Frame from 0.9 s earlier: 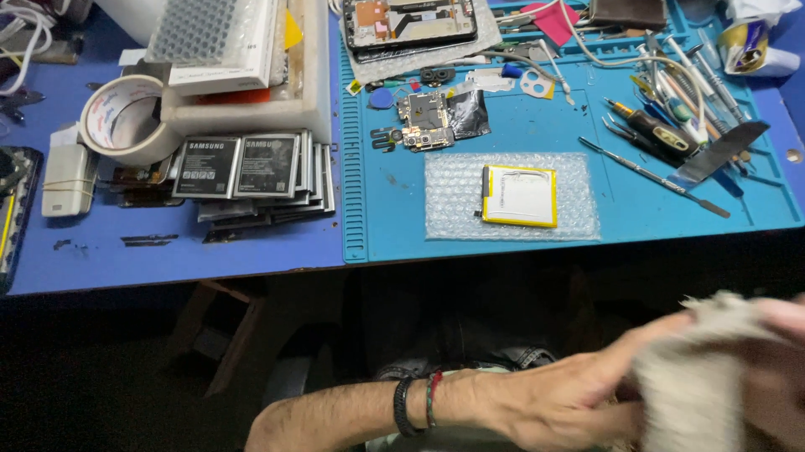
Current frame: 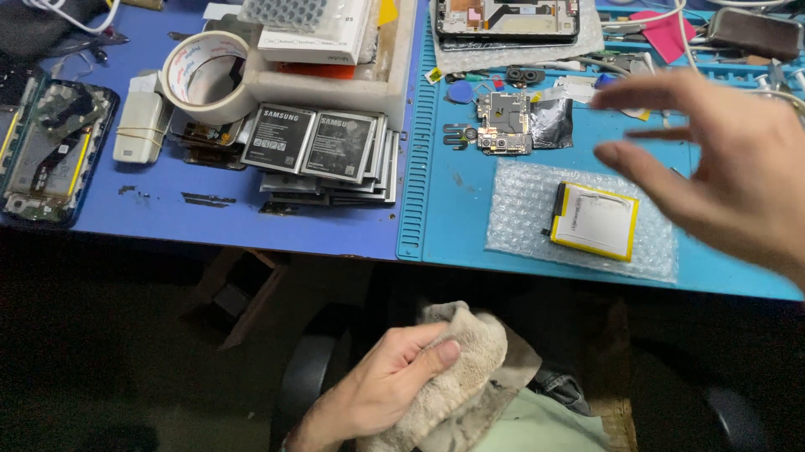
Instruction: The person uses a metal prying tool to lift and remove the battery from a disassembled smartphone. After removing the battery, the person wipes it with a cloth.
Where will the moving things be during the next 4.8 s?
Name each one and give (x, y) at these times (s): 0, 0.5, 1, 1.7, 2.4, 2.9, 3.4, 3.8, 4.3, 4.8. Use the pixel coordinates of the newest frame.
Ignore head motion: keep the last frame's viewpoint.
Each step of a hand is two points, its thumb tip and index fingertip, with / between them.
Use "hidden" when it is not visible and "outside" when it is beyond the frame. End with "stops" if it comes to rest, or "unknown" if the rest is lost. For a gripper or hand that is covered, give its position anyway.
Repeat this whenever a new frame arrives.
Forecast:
beige cleaning cloth: (463, 370) (480, 382) (489, 357) (455, 340) (463, 340) (490, 357) (520, 353) (517, 303) (583, 340) (643, 328)
clear plastic spray bottle: hidden hidden (733, 377) (497, 419) (522, 421) hidden hidden hidden hidden hidden
left hand: (457, 347)/(450, 376) (460, 362)/(495, 374) (466, 331)/(497, 343) (430, 324)/(463, 306) (437, 315)/(470, 317) (465, 318)/(481, 346) (506, 338)/(459, 365) (567, 333)/(531, 366) (572, 312)/(571, 320) (624, 311)/(629, 298)

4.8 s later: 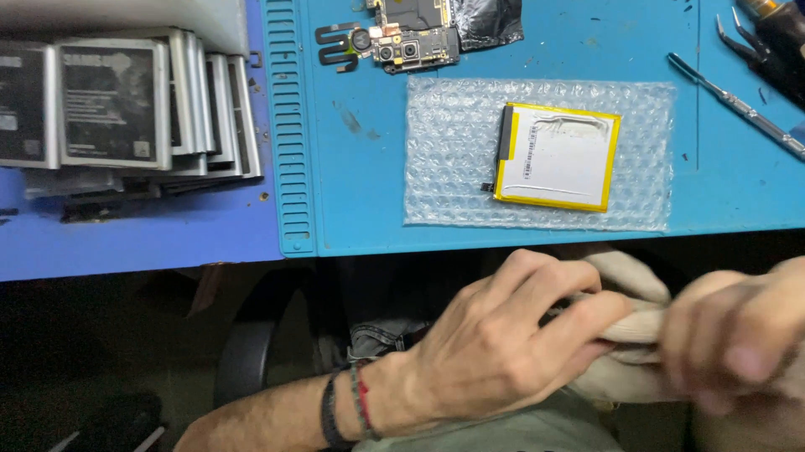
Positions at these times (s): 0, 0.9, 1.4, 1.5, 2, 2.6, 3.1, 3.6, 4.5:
beige cleaning cloth: (631, 326) (637, 253) (639, 222) (605, 214) (581, 218) (605, 211) (588, 210) (550, 206) (566, 200)
left hand: (608, 326)/(614, 301) (520, 216)/(501, 102) (521, 219)/(502, 104) (525, 219)/(502, 106) (527, 220)/(503, 107) (522, 218)/(501, 103) (516, 217)/(496, 105) (510, 220)/(494, 108) (503, 222)/(507, 102)

